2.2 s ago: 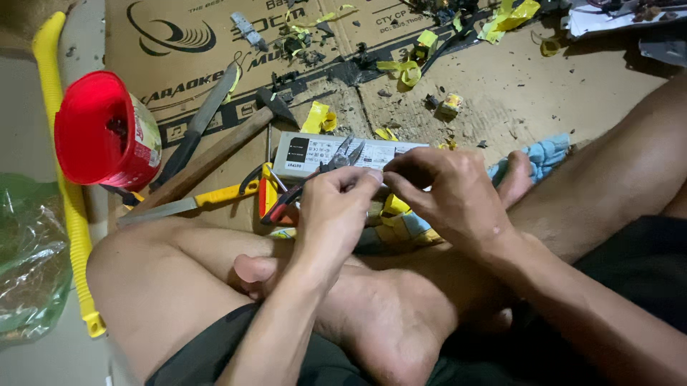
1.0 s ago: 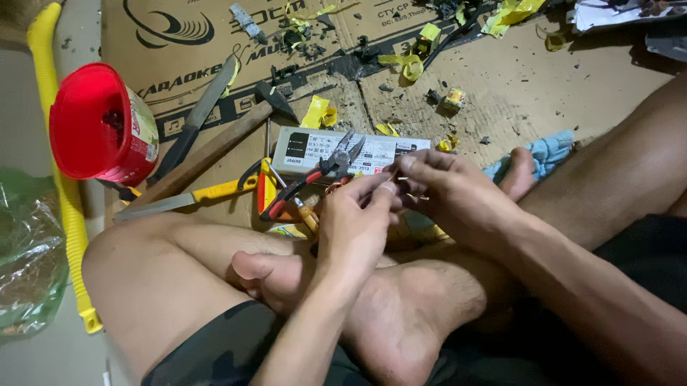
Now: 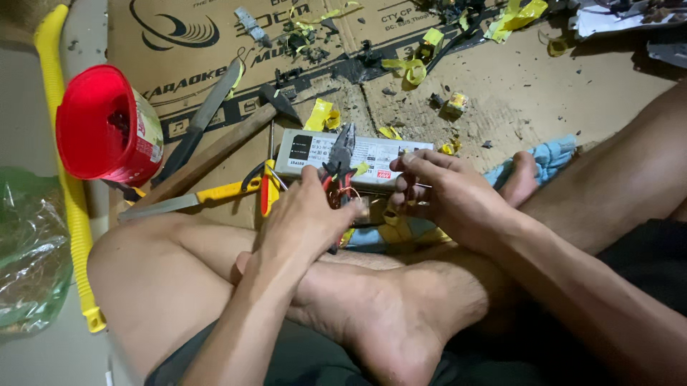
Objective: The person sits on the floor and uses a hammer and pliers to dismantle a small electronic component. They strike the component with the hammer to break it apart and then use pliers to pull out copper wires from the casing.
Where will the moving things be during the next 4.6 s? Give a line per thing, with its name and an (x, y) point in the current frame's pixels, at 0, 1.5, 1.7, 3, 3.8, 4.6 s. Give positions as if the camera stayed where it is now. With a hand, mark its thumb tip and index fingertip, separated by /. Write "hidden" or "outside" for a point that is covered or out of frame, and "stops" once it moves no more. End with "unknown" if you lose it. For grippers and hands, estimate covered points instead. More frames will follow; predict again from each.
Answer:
red and black pliers: (337, 182) (267, 157) stops
yellow-handled knife: (194, 199) (179, 192) (178, 158) (396, 174) stops
left hand: (353, 204)/(318, 184) (228, 193)/(232, 197) (203, 161)/(182, 169) (398, 181)/(403, 154) (391, 189)/(396, 159) (392, 190)/(394, 167)

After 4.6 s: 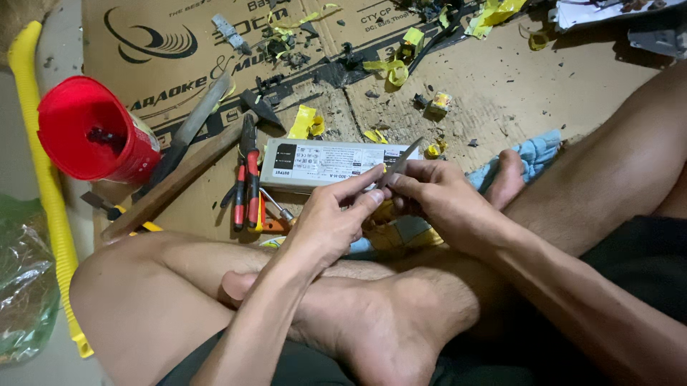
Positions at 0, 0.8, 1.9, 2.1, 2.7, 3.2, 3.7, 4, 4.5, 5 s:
yellow-handled knife: (377, 187) (377, 186) (379, 183) (380, 182) (378, 183) (376, 175) stops
left hand: (377, 197)/(378, 173) (378, 194)/(381, 171) (379, 194)/(379, 168) (377, 194)/(380, 165) (378, 189)/(385, 162) (375, 185)/(370, 160) (373, 185)/(377, 166) (376, 184)/(377, 161) (378, 185)/(380, 156) (377, 182)/(377, 154)
right hand: (382, 175)/(374, 184) (384, 173)/(377, 185) (388, 173)/(379, 179) (384, 171)/(376, 180) (388, 174)/(383, 183) (389, 168)/(380, 167) (390, 173)/(382, 182) (389, 173)/(388, 186) (387, 172)/(390, 182) (387, 169)/(378, 179)

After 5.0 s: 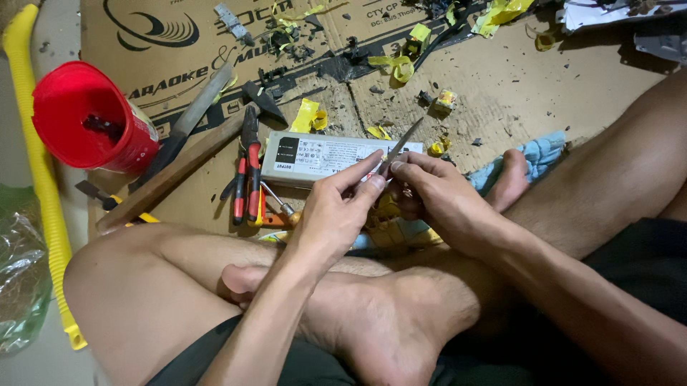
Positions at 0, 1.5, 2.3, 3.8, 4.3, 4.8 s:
yellow-handled knife: (381, 169) (354, 168) (379, 174) (384, 172) (369, 171) (388, 178)
small component with copper wire and yellow tape: (389, 160) (372, 171) (389, 162) (390, 162) (386, 167) (393, 162)
left hand: (381, 178)/(381, 150) (353, 171)/(354, 155) (381, 180)/(385, 152) (382, 186)/(386, 158) (369, 174)/(375, 153) (383, 187)/(390, 162)

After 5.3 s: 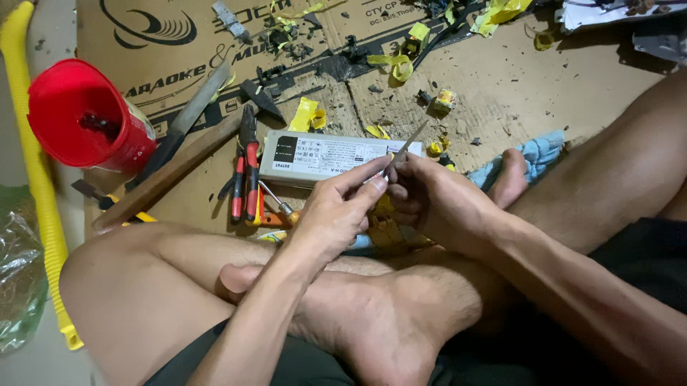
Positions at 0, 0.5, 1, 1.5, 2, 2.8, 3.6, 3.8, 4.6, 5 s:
yellow-handled knife: (384, 173) (363, 167) (334, 176) (350, 174) (339, 158) (378, 166) (386, 172) stops
small component with copper wire and yellow tape: (392, 160) (388, 159) (371, 172) (371, 182) (389, 163) (399, 159) (394, 161) stops
left hand: (385, 184)/(388, 162) (361, 173)/(365, 158) (370, 178)/(367, 176) (365, 184)/(363, 201) (349, 153)/(350, 169) (372, 169)/(374, 136) (381, 175)/(389, 153) (381, 176)/(389, 153) (383, 175)/(387, 156) (378, 172)/(380, 147)
right hand: (397, 166)/(388, 175) (391, 168)/(386, 175) (378, 178)/(370, 193) (372, 196)/(354, 205) (393, 166)/(388, 170) (399, 158)/(394, 167) (392, 165)/(400, 167) (390, 165)/(393, 163) stops

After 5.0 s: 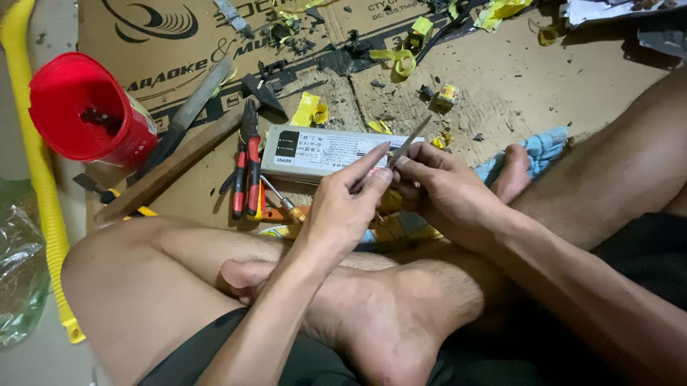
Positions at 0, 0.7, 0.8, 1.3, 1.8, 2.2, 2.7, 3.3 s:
yellow-handled knife: (389, 167) (376, 161) (369, 158) (387, 168) (386, 167) (384, 167) (368, 160) (386, 167)
left hand: (379, 166)/(381, 142) (368, 164)/(375, 146) (364, 169)/(371, 151) (384, 171)/(386, 145) (384, 174)/(388, 154) (383, 169)/(386, 152) (366, 170)/(369, 153) (386, 170)/(388, 145)

